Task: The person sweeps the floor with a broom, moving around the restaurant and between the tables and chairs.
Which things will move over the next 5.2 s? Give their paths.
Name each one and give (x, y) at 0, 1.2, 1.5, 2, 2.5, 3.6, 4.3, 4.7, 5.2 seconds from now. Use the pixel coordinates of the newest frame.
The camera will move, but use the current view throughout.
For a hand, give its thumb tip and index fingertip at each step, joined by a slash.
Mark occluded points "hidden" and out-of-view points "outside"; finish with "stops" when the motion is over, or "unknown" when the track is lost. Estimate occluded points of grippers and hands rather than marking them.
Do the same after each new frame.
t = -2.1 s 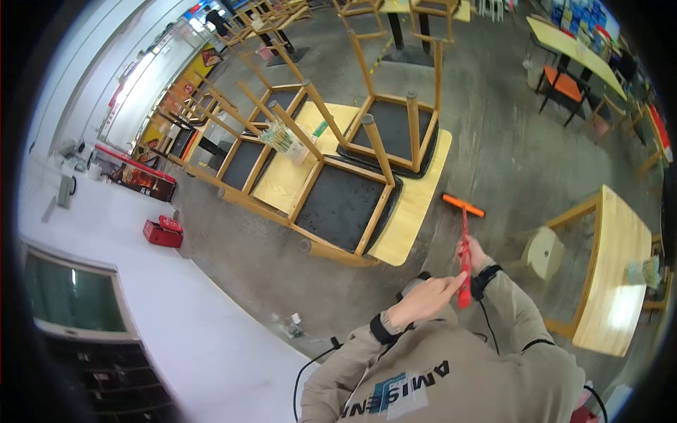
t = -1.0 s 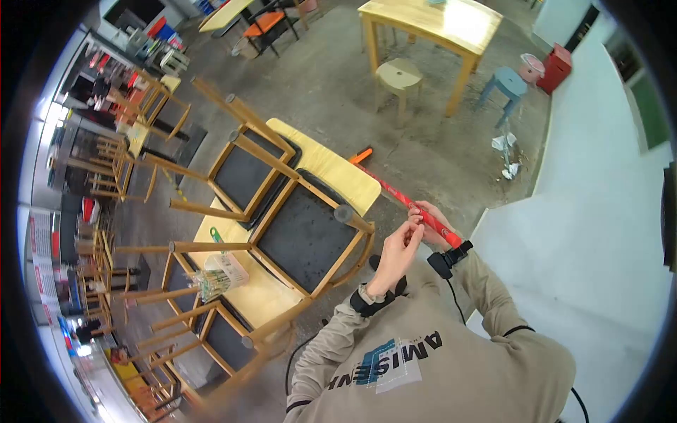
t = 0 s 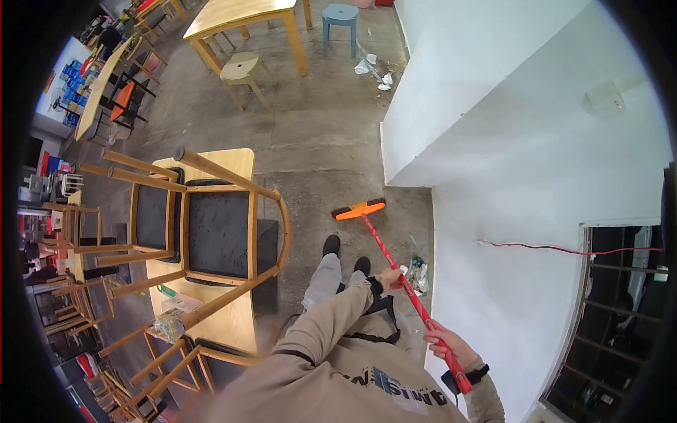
red-handled broom with orange head: (389, 259) (417, 294) (436, 324) (380, 240) (400, 253) (412, 283) (436, 321) (397, 326) (424, 339)
left hand: (408, 268)/(406, 275) (429, 303)/(426, 301) (444, 331)/(439, 328) (396, 253)/(390, 250) (420, 278)/(421, 279) (423, 289)/(429, 291) (442, 321)/(443, 320) (411, 320)/(410, 317) (449, 337)/(446, 342)
right hand: (432, 331)/(424, 325) (455, 348)/(454, 351) (464, 380)/(463, 379) (423, 308)/(424, 308) (444, 313)/(442, 314) (452, 335)/(451, 338) (472, 368)/(470, 369) (445, 367)/(444, 366) (480, 373)/(481, 376)

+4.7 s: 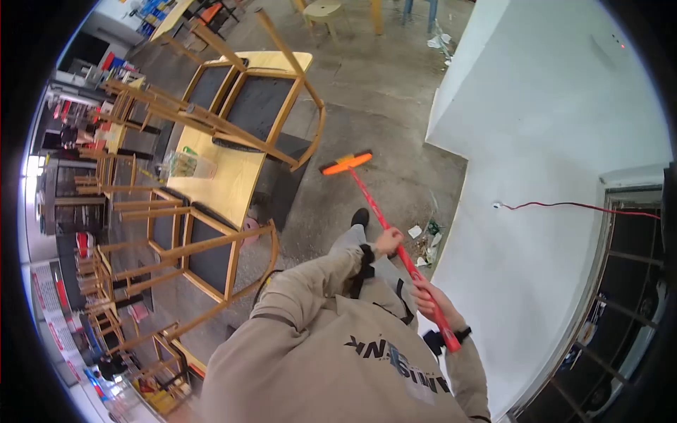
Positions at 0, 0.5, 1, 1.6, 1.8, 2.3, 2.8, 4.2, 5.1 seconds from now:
red-handled broom with orange head: (383, 222) (408, 260) (352, 288) (323, 334) (345, 353) (295, 345) (317, 339) (217, 400) (141, 349)
left hand: (402, 236)/(401, 236) (436, 282)/(431, 287) (387, 295)/(384, 294) (364, 335)/(365, 338) (381, 356)/(381, 354) (318, 338)/(317, 334) (342, 318)/(345, 321) (219, 382)/(223, 378) (151, 342)/(149, 339)
right hand: (418, 282)/(417, 280) (457, 322)/(456, 325) (386, 350)/(379, 346) (361, 382)/(354, 386) (368, 405)/(362, 401) (322, 380)/(316, 371) (342, 369)/(333, 363) (199, 405)/(196, 408) (132, 356)/(133, 360)

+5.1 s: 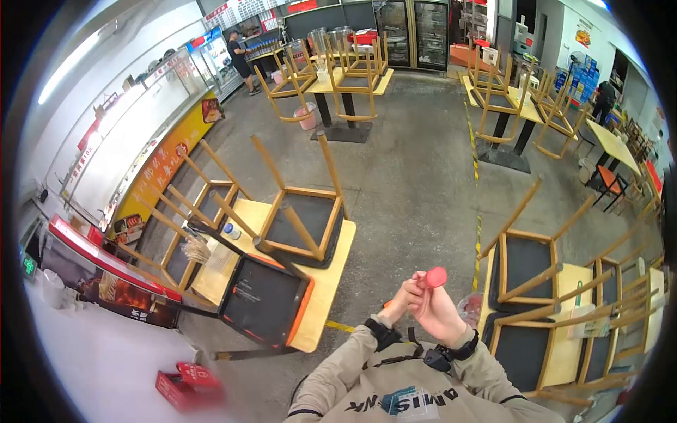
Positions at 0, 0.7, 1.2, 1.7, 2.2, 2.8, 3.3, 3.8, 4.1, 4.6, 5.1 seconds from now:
red-handled broom with orange head: (423, 284) (430, 141) (439, 92) (434, 70) (426, 53) (423, 43) (407, 37) (399, 31) (391, 30) (358, 32) (355, 58)
left hand: (419, 289)/(423, 283) (435, 149)/(443, 164) (441, 102)/(446, 106) (434, 81)/(440, 84) (427, 63)/(430, 66) (423, 53)/(426, 55) (408, 45)/(409, 47) (398, 38)/(398, 38) (389, 37)/(389, 37) (360, 36)/(361, 37) (373, 51)/(375, 52)
right hand: (424, 275)/(416, 279) (444, 111)/(435, 111) (445, 74)/(440, 74) (436, 53)/(433, 54) (427, 38)/(424, 40) (424, 30)/(423, 31) (411, 26)/(411, 27) (400, 22)/(402, 24) (392, 21)/(395, 23) (369, 28)/(371, 29) (358, 58)/(361, 61)

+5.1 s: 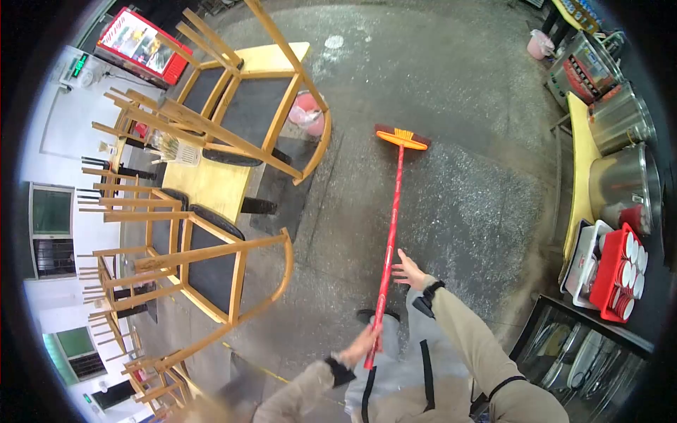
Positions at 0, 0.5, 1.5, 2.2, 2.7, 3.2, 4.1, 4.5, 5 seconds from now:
red-handled broom with orange head: (392, 235) (380, 274) (362, 301) (440, 218) (372, 333) (328, 360) (332, 277) (331, 353) (356, 300)
left hand: (380, 326)/(381, 332) (371, 415)/(364, 416) outside (416, 295)/(406, 302) (323, 407)/(318, 409) outside (324, 365)/(323, 373) outside (370, 406)/(369, 412)
right hand: (399, 250)/(396, 258) (368, 331)/(371, 333) (357, 367)/(359, 367) (436, 223)/(436, 225) (356, 349)/(357, 352) (320, 398)/(324, 397) (326, 313)/(336, 294) (338, 394)/(344, 390) (359, 335)/(362, 331)

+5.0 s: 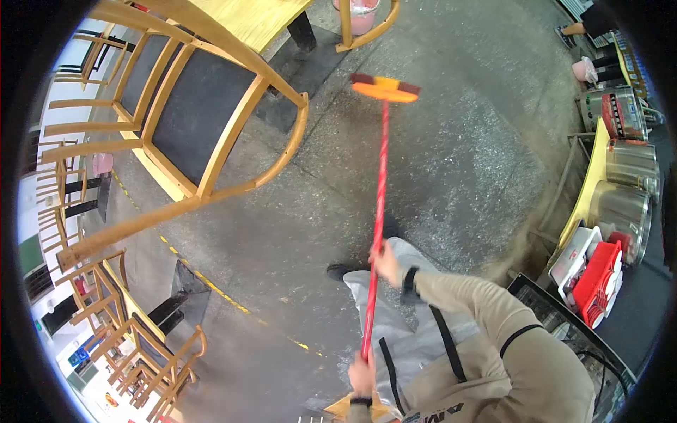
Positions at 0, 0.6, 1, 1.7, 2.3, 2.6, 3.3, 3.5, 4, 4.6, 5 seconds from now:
red-handled broom with orange head: (381, 201) (401, 207) (302, 319) (395, 193) (415, 214) (377, 233) (234, 282) (216, 276) (330, 315) (214, 284) (253, 287)
left hand: (371, 351)/(365, 358) (363, 316)/(354, 320) (267, 413)/(262, 416) (327, 283)/(314, 283) (328, 291)/(320, 286) (291, 270)/(297, 263) (181, 302)/(185, 294) (162, 292)/(167, 286) (291, 306)/(300, 303) (141, 290)/(147, 286) (184, 290)/(186, 288)
right hand: (372, 249)/(375, 245) (389, 226)/(395, 225) (284, 354)/(287, 354) (361, 215)/(366, 213) (367, 276)/(359, 275) (308, 288)/(301, 285) (144, 303)/(137, 301) (118, 292)/(120, 293) (251, 310)/(246, 301) (116, 290)/(108, 287) (149, 297)/(142, 294)

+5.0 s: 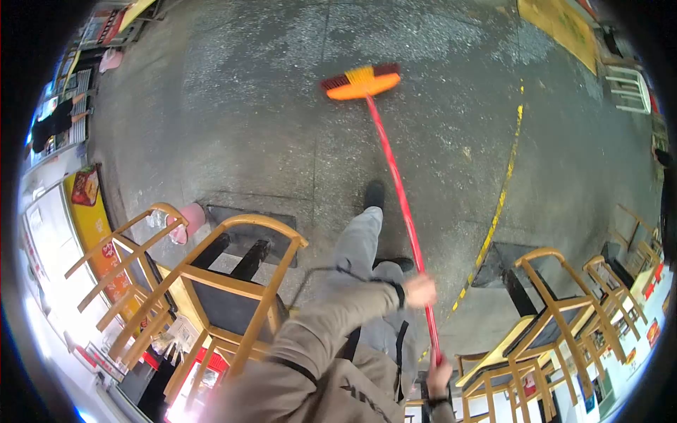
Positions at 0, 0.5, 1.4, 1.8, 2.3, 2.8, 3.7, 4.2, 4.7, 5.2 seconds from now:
red-handled broom with orange head: (405, 206) (315, 138) (404, 202) (283, 143) (406, 250) (302, 175) (432, 303) (413, 278) (371, 283) (364, 330)
left hand: (426, 300)/(423, 299) (329, 164)/(331, 149) (442, 293)/(437, 293) (318, 162)/(316, 157) (455, 345)/(454, 341) (358, 197)/(355, 201) (494, 367)/(488, 366) (437, 341)/(433, 334) (370, 348)/(370, 344) (358, 422)/(353, 418)
right hand: (434, 352)/(435, 358) (352, 217)/(354, 223) (456, 338)/(457, 342) (343, 207)/(354, 212) (467, 378)/(471, 387) (391, 236)/(402, 237) (497, 393)/(501, 387) (441, 356)/(437, 357) (395, 336)/(395, 335) (355, 360)/(356, 367)

